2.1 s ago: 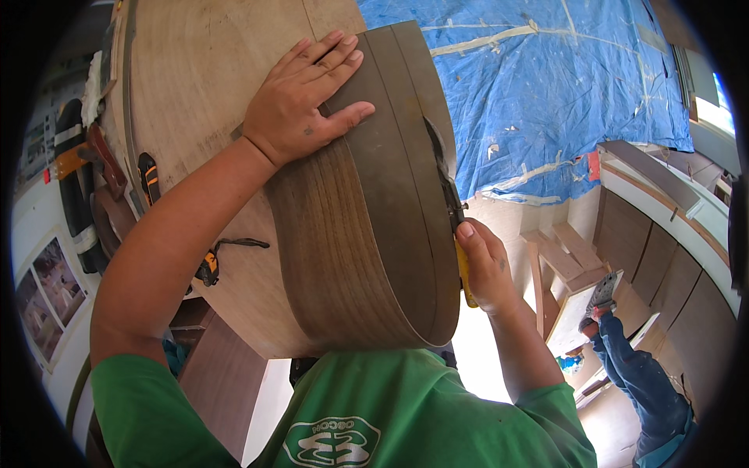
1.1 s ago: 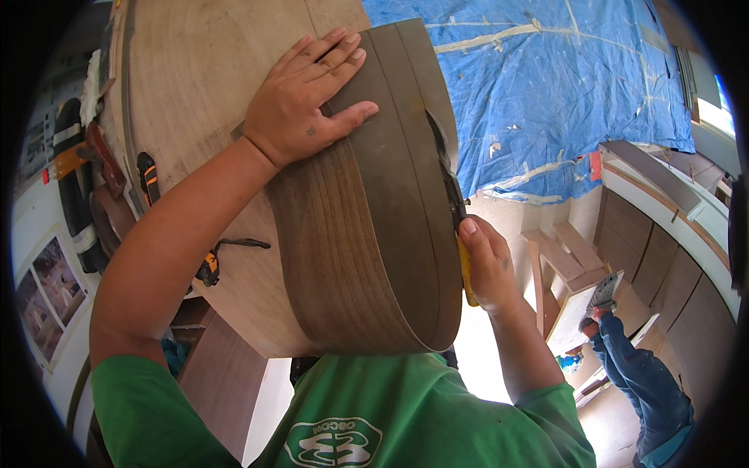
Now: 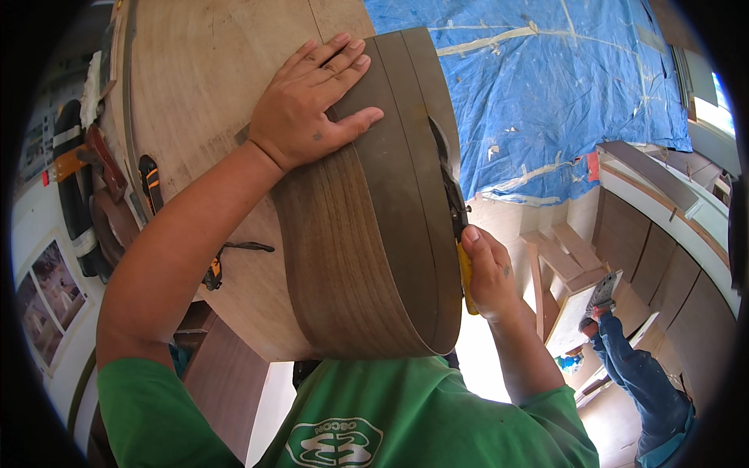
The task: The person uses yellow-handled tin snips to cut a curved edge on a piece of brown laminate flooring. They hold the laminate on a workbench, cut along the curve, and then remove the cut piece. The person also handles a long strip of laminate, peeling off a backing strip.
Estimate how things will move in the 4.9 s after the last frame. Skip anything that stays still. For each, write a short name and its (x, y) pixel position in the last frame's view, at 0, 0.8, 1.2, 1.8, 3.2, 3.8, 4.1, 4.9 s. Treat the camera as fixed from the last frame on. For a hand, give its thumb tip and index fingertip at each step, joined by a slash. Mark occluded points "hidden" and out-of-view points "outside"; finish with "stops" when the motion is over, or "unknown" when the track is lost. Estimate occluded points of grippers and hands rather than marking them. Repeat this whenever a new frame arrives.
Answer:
yellow-handled tin snips: (459, 218) (460, 222) (477, 271) (493, 291) (504, 298) (503, 288) (491, 268) (460, 222)
long brown wood-grain laminate strip: (371, 240) (370, 241) (369, 227) (368, 268) (358, 228) (349, 199) (353, 203) (368, 235)
right hand: (470, 226)/(446, 246) (469, 231)/(448, 246) (476, 289)/(467, 290) (490, 299)/(483, 309) (501, 301)/(498, 313) (503, 298)/(494, 306) (487, 287)/(478, 272) (464, 232)/(455, 243)

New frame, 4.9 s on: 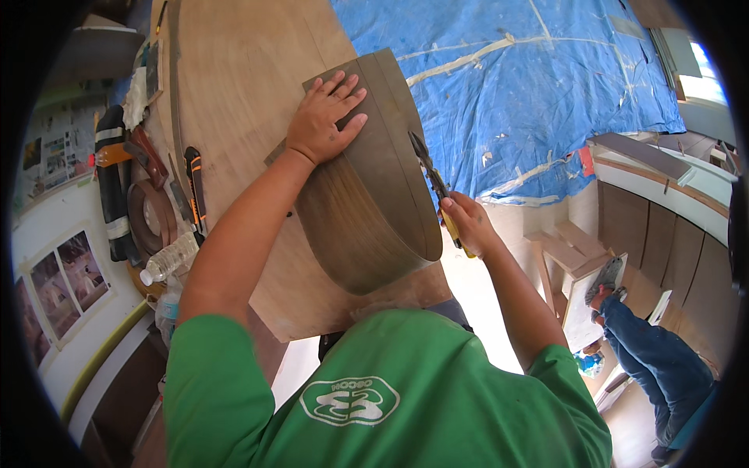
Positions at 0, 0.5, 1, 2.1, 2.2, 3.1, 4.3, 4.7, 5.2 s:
yellow-handled tin snips: (441, 192) (432, 184) (457, 206) (453, 164) (450, 163) (448, 184) (431, 193) (427, 186) (425, 178)
long brown wood-grain laminate strip: (366, 205) (369, 208) (350, 202) (328, 195) (313, 185) (333, 147) (332, 154) (334, 154) (336, 158)
left hand: (360, 116)/(361, 93) (358, 116)/(361, 92) (324, 77)/(302, 85) (160, 129)/(220, 44) (248, 235)/(253, 80) (349, 104)/(365, 73) stops
right hand: (443, 197)/(441, 213) (433, 191)/(424, 192) (453, 226)/(449, 220) (432, 196)/(428, 178) (428, 190)/(426, 180) (437, 196)/(438, 205) (431, 203)/(430, 215) (427, 193)/(426, 206) (424, 185)/(424, 198)

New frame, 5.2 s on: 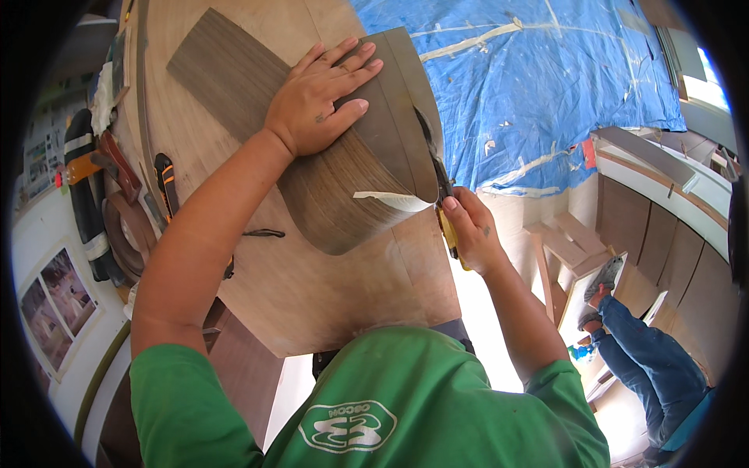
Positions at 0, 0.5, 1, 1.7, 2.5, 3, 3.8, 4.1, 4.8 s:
right hand: (445, 198)/(441, 209) (446, 196)/(435, 201) (454, 195)/(435, 197) stops

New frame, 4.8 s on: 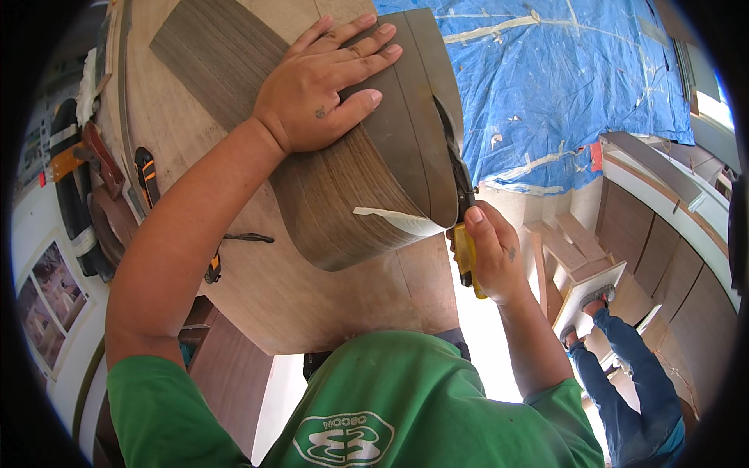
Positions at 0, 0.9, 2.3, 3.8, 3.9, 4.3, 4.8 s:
yellow-handled tin snips: (463, 195) (464, 193) (462, 185) (463, 176) (463, 176) (462, 171) (461, 167)
right hand: (472, 208)/(456, 228) (471, 207)/(453, 224) (467, 199)/(451, 213) (471, 187)/(455, 205) (471, 186)/(455, 203) (470, 181)/(456, 200) (468, 177)/(453, 198)

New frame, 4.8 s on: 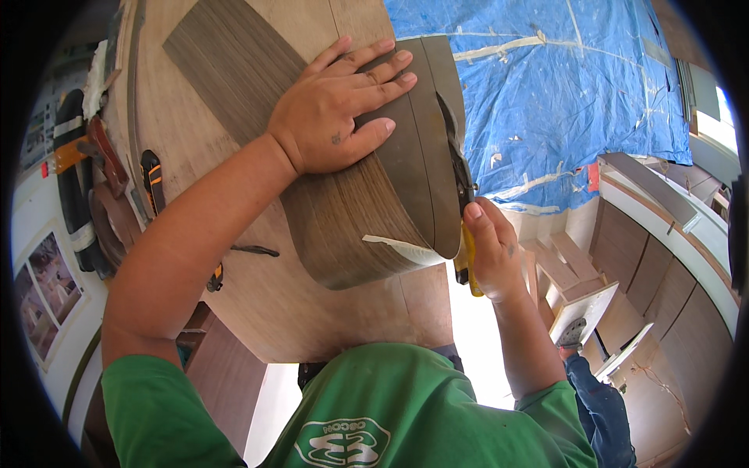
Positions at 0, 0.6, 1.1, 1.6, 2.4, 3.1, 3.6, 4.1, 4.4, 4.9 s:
right hand: (471, 204)/(455, 222) (470, 199)/(454, 218) (471, 194)/(450, 211) (470, 197)/(446, 205) (467, 208)/(448, 215) (470, 200)/(450, 209) (474, 198)/(450, 210) (470, 197)/(449, 216) (470, 198)/(452, 218) (471, 193)/(446, 206)

